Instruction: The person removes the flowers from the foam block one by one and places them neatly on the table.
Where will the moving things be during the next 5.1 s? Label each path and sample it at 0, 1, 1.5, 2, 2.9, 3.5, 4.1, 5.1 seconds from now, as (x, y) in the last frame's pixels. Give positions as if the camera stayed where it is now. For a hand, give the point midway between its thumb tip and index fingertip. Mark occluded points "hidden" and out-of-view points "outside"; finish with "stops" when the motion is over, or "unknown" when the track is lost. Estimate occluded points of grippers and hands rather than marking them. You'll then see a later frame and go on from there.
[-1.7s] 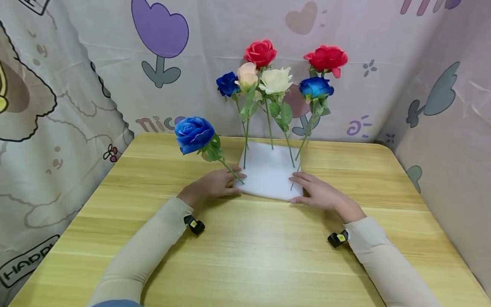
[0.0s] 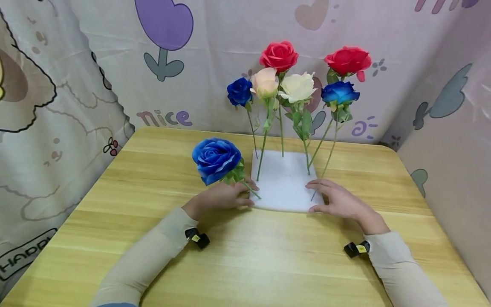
blue rose with leafy green stem: (228, 171) (254, 154) (279, 152) (275, 151) (282, 152) (252, 140) (231, 144) (217, 158)
left hand: (248, 203) (257, 193) (262, 193) (261, 192) (257, 190) (235, 187) (213, 196) (195, 211)

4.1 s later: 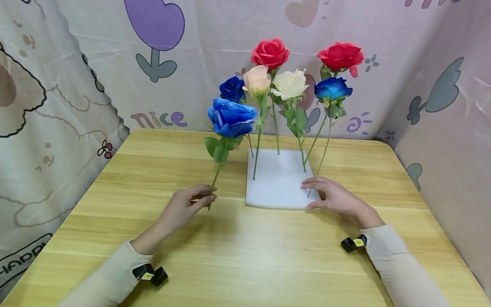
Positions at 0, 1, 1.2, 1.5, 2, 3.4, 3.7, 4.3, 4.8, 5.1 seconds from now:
blue rose with leafy green stem: (226, 143) (211, 162) (213, 162) (221, 161) (230, 161) (241, 162) (241, 163) (239, 167) (238, 169) (238, 159)
left hand: (208, 196) (191, 212) (194, 209) (201, 202) (213, 197) (232, 196) stops

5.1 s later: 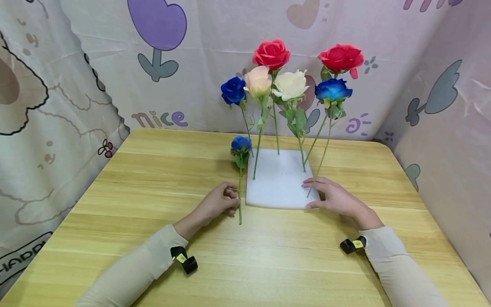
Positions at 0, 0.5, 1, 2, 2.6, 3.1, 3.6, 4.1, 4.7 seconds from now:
left hand: (234, 196) (235, 183) (244, 171) (252, 167) (252, 169) (253, 170) (253, 169) stops

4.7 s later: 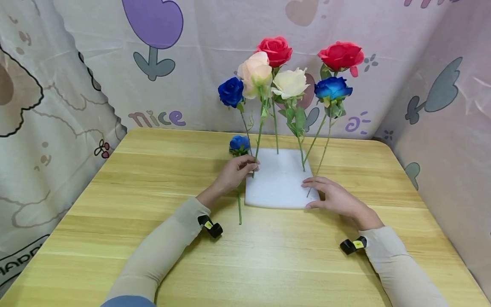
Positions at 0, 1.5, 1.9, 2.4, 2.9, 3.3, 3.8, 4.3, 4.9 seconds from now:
peach rose: (263, 102) (227, 96) (214, 97) (202, 105) (199, 117) (202, 135) (214, 145) (218, 152) (219, 163)
left hand: (252, 165) (224, 169) (215, 171) (205, 176) (201, 183) (200, 193) (204, 204) (207, 208) (208, 211)

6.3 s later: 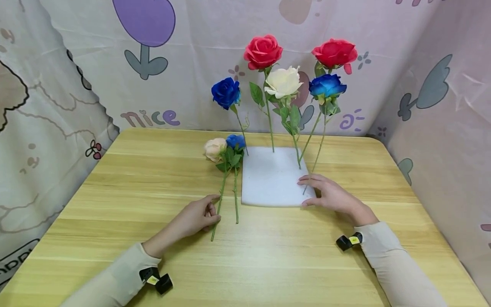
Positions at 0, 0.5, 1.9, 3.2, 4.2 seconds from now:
left hand: (214, 208) (216, 209) (224, 173) (237, 147) (241, 144)

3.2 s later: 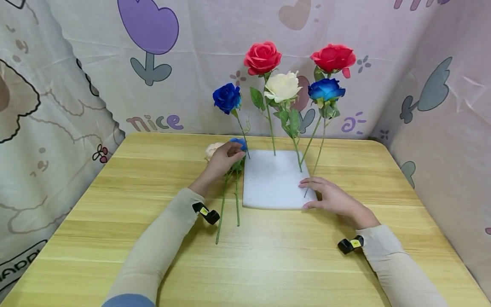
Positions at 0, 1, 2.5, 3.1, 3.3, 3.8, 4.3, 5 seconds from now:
dark blue rose with thin stem: (237, 117) (239, 118) (245, 110) (231, 100) (233, 98) (223, 96) (215, 95) (206, 96)
left hand: (238, 150) (243, 147) (246, 148) (244, 141) (243, 140) (234, 139) (226, 141) (218, 147)

